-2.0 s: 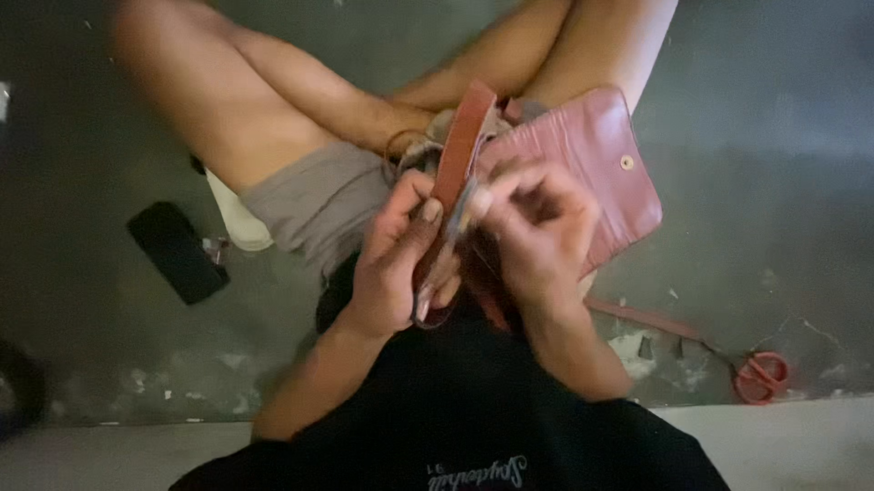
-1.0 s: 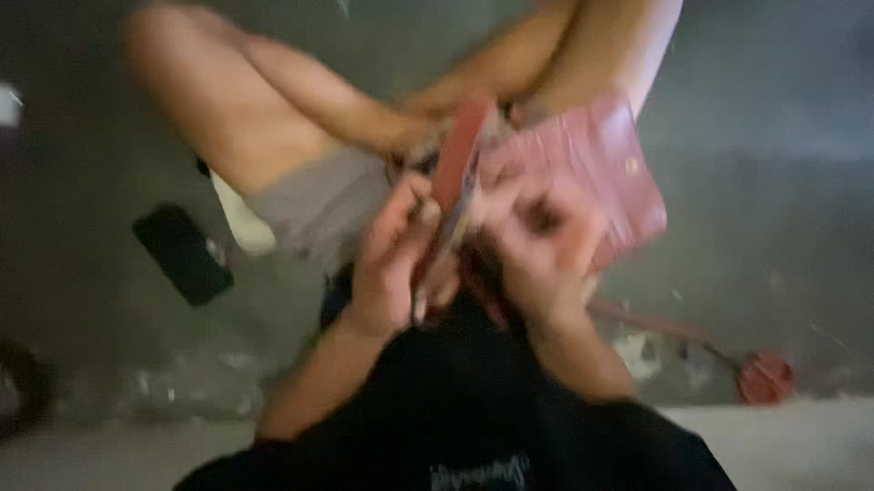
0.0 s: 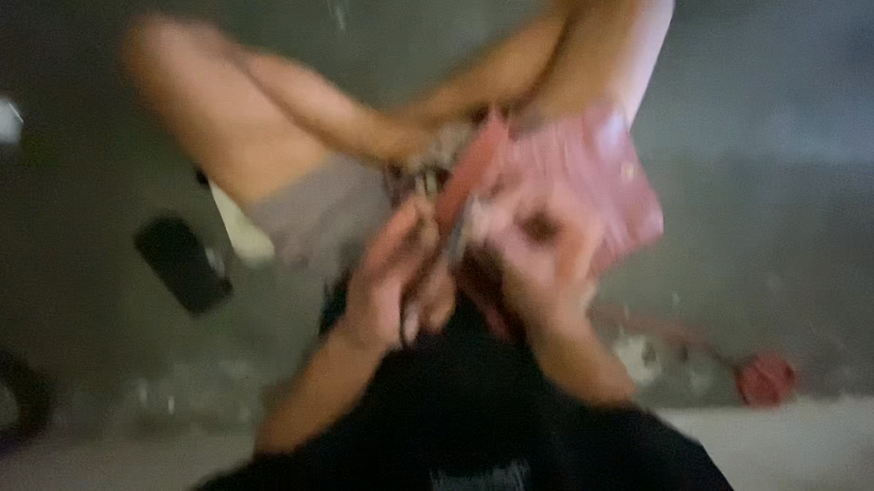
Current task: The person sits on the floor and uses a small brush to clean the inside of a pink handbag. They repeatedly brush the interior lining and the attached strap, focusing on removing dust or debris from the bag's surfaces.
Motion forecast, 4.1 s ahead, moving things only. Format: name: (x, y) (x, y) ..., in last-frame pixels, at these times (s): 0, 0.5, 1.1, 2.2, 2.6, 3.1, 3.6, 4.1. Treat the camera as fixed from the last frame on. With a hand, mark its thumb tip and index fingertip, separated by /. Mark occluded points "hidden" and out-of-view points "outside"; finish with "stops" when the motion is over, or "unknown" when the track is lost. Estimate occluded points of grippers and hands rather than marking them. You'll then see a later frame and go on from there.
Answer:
pink leather handbag with strap: (526, 198) (520, 209) (523, 235) (525, 228) (530, 225) (528, 216) (527, 232) (520, 200)
small gray and yellow brush: (462, 229) (468, 236) (463, 279) (446, 275) (442, 294) (460, 242) (445, 297) (468, 210)
left hand: (439, 251)/(453, 248) (438, 244)/(452, 232) (440, 244)/(459, 237) (439, 229)/(455, 229) (451, 254)/(466, 257) (440, 238)/(463, 225) (445, 251)/(471, 206) (437, 247)/(475, 200)
right hand: (458, 252)/(486, 248) (489, 220)/(501, 232) (483, 226)/(497, 242) (444, 271)/(461, 268) (434, 290)/(459, 286) (456, 244)/(474, 241) (478, 246)/(492, 248) (487, 239)/(498, 265)

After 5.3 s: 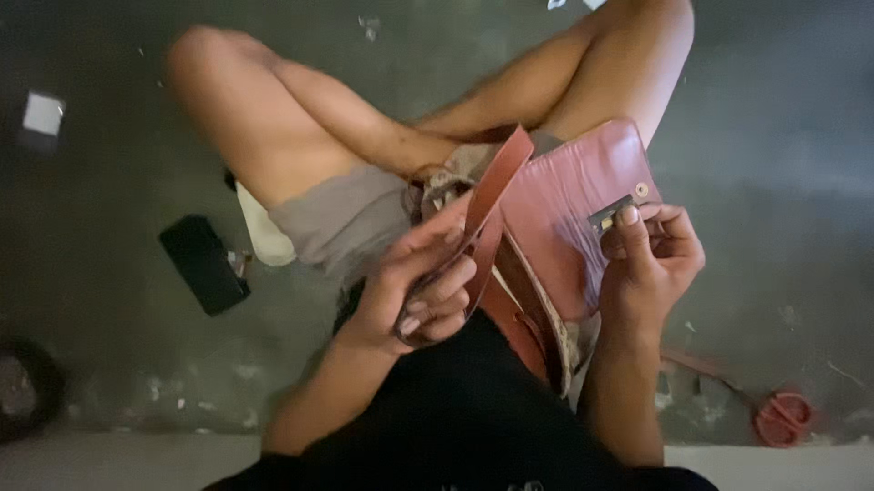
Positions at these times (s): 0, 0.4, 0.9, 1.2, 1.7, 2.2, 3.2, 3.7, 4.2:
pink leather handbag with strap: (535, 232) (532, 235) (534, 234) (529, 236) (526, 236) (525, 234) (519, 234) (512, 230) (501, 232)
small gray and yellow brush: (610, 214) (613, 253) (486, 364) (587, 198) (632, 227) (607, 228) (508, 183) (435, 148) (500, 189)
left hand: (459, 241)/(497, 191) (464, 249)/(502, 199) (468, 253)/(505, 213) (465, 257)/(499, 205) (466, 258)/(504, 199) (463, 258)/(506, 220) (458, 271)/(464, 252) (438, 249)/(446, 276) (427, 245)/(438, 271)
right hand: (628, 211)/(639, 223) (633, 243)/(641, 250) (504, 356)/(497, 340) (611, 192)/(630, 155) (654, 215)/(661, 231) (624, 219)/(628, 231) (522, 222)/(534, 224) (451, 126)/(460, 133) (507, 187)/(533, 172)

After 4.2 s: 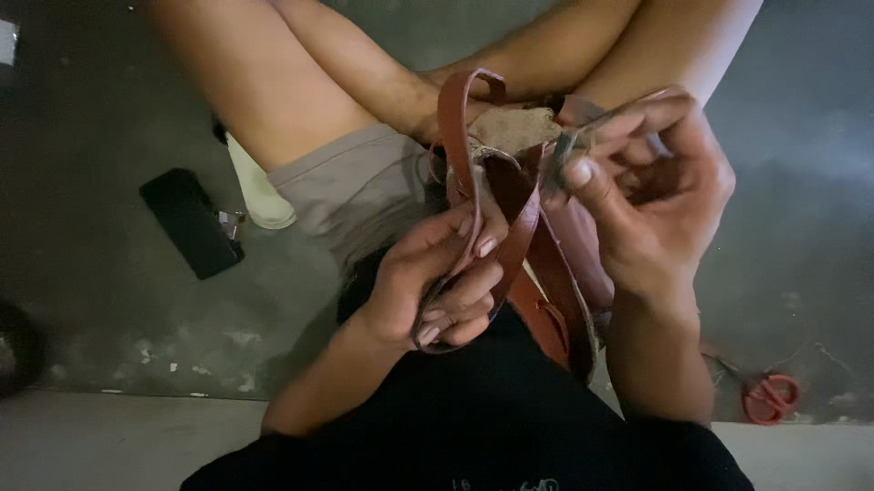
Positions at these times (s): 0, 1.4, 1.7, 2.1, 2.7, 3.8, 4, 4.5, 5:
pink leather handbag with strap: (560, 218) (563, 211) (563, 223) (577, 224) (569, 220) (566, 224) (565, 217) (559, 231) (567, 214)
small gray and yellow brush: (557, 164) (489, 232) (474, 282) (503, 261) (537, 199) (507, 199) (508, 195) (497, 251) (523, 179)
left hand: (469, 229)/(477, 259) (471, 218)/(488, 236) (470, 214)/(484, 240) (485, 216)/(504, 234) (496, 220)/(482, 274) (478, 220)/(483, 266) (472, 228)/(481, 270) (484, 228)/(496, 263) (477, 227)/(488, 274)
right hand: (569, 162)/(599, 144) (506, 237)/(509, 251) (527, 221)/(537, 237) (507, 239)/(519, 259) (562, 186)/(556, 214) (510, 259)/(531, 277) (535, 241)/(554, 244) (536, 206)/(554, 234) (545, 157)/(566, 192)

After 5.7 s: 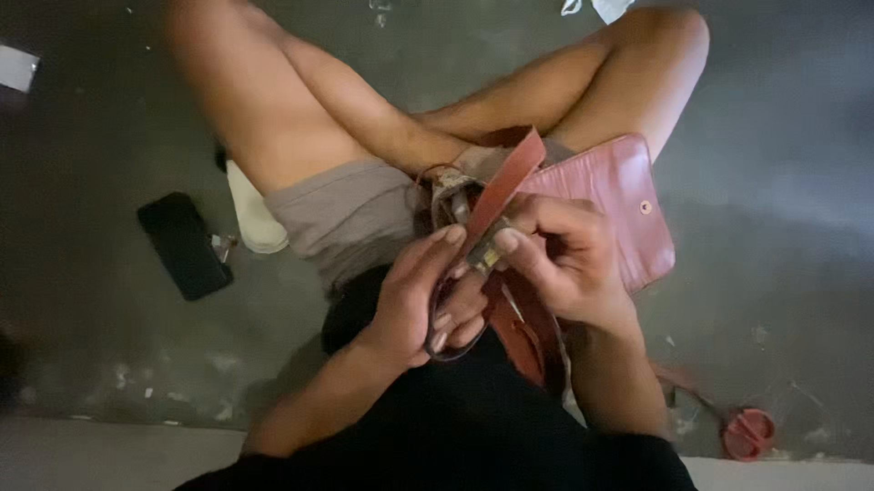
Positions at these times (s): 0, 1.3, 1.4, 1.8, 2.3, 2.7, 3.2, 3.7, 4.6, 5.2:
pink leather handbag with strap: (541, 243) (547, 239) (550, 236) (553, 233) (551, 246) (551, 246) (550, 234) (559, 235) stops
small gray and yellow brush: (488, 250) (484, 240) (483, 240) (482, 248) (484, 246) (546, 191) (529, 218) (519, 216) (509, 215) (547, 234)
left hand: (456, 225)/(459, 270) (473, 232)/(465, 285) (470, 233)/(467, 284) (471, 234)/(468, 284) (472, 233)/(468, 282) (475, 244)/(460, 287) (472, 229)/(453, 272) (474, 234)/(461, 266) (459, 297)/(504, 197) (467, 295)/(519, 226)
right hand: (506, 227)/(511, 246) (504, 205)/(507, 233) (496, 219)/(501, 251) (486, 232)/(509, 259) (499, 221)/(510, 242) (567, 168)/(561, 191) (523, 233)/(552, 187) (533, 204)/(540, 197) (518, 206)/(528, 192) (557, 220)/(554, 214)

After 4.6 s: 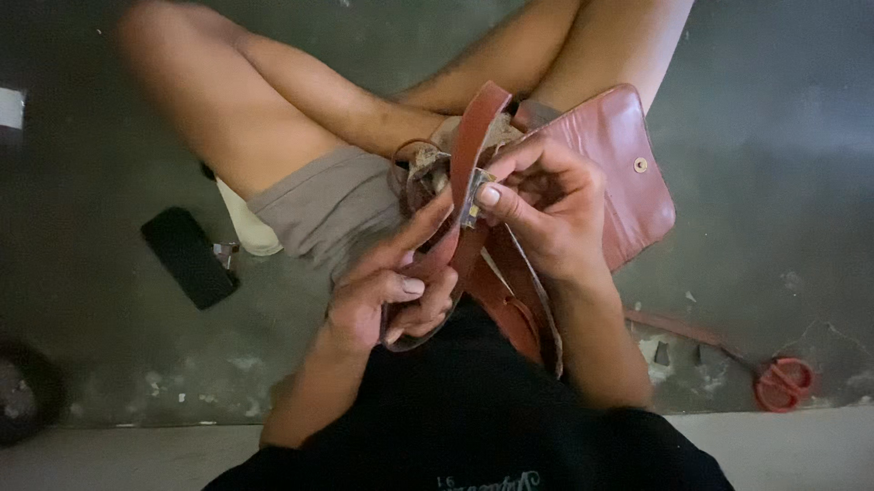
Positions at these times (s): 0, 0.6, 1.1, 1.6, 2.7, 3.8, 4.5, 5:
pink leather handbag with strap: (530, 210) (527, 213) (525, 212) (515, 219) (518, 218) (522, 225) (519, 230) (517, 221)
small gray and yellow brush: (474, 200) (504, 219) (494, 174) (495, 179) (453, 214) (511, 180) (526, 159) (510, 192)
left hand: (422, 294)/(461, 183) (432, 291)/(486, 211) (444, 241)/(472, 197) (445, 242)/(474, 195) (426, 229)/(454, 197) (436, 230)/(463, 190) (427, 236)/(452, 191) (470, 253)/(475, 177)
right hand: (481, 190)/(492, 173) (511, 203)/(510, 196) (507, 167)/(513, 166) (507, 165)/(529, 156) (467, 187)/(478, 176) (531, 156)/(547, 151) (548, 144)/(564, 135) (529, 182)/(545, 174)

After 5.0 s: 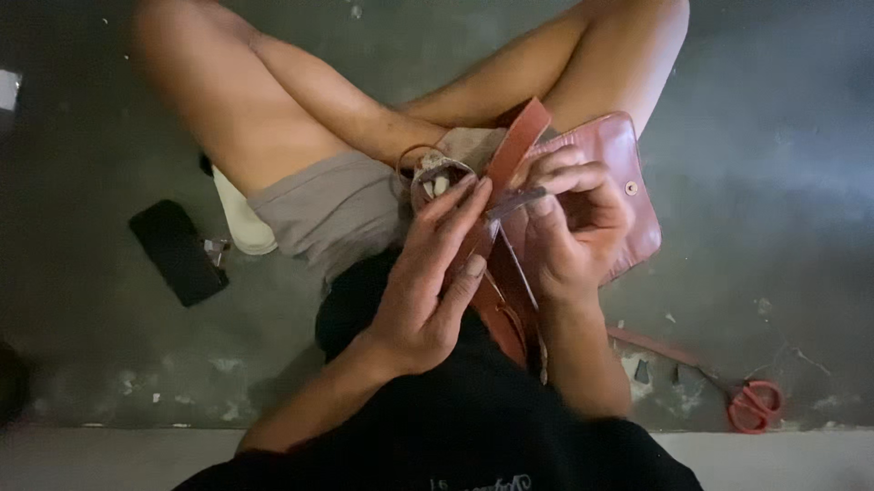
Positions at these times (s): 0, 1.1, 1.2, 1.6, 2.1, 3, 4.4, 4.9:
small gray and yellow brush: (513, 203) (471, 224) (472, 224) (480, 225) (491, 223) hidden (450, 139) (581, 159)
left hand: (475, 258)/(484, 186) (474, 292)/(469, 182) (474, 294)/(466, 184) (483, 301)/(488, 185) (472, 319)/(487, 188) (447, 312)/(464, 208) (429, 340)/(490, 238) (428, 327)/(486, 216)
right hand: (533, 194)/(546, 188) (489, 226)/(486, 205) (481, 252)/(484, 208) (506, 255)/(503, 230) (481, 255)/(508, 210) (467, 234)/(448, 214) (482, 129)/(459, 132) (589, 169)/(556, 173)

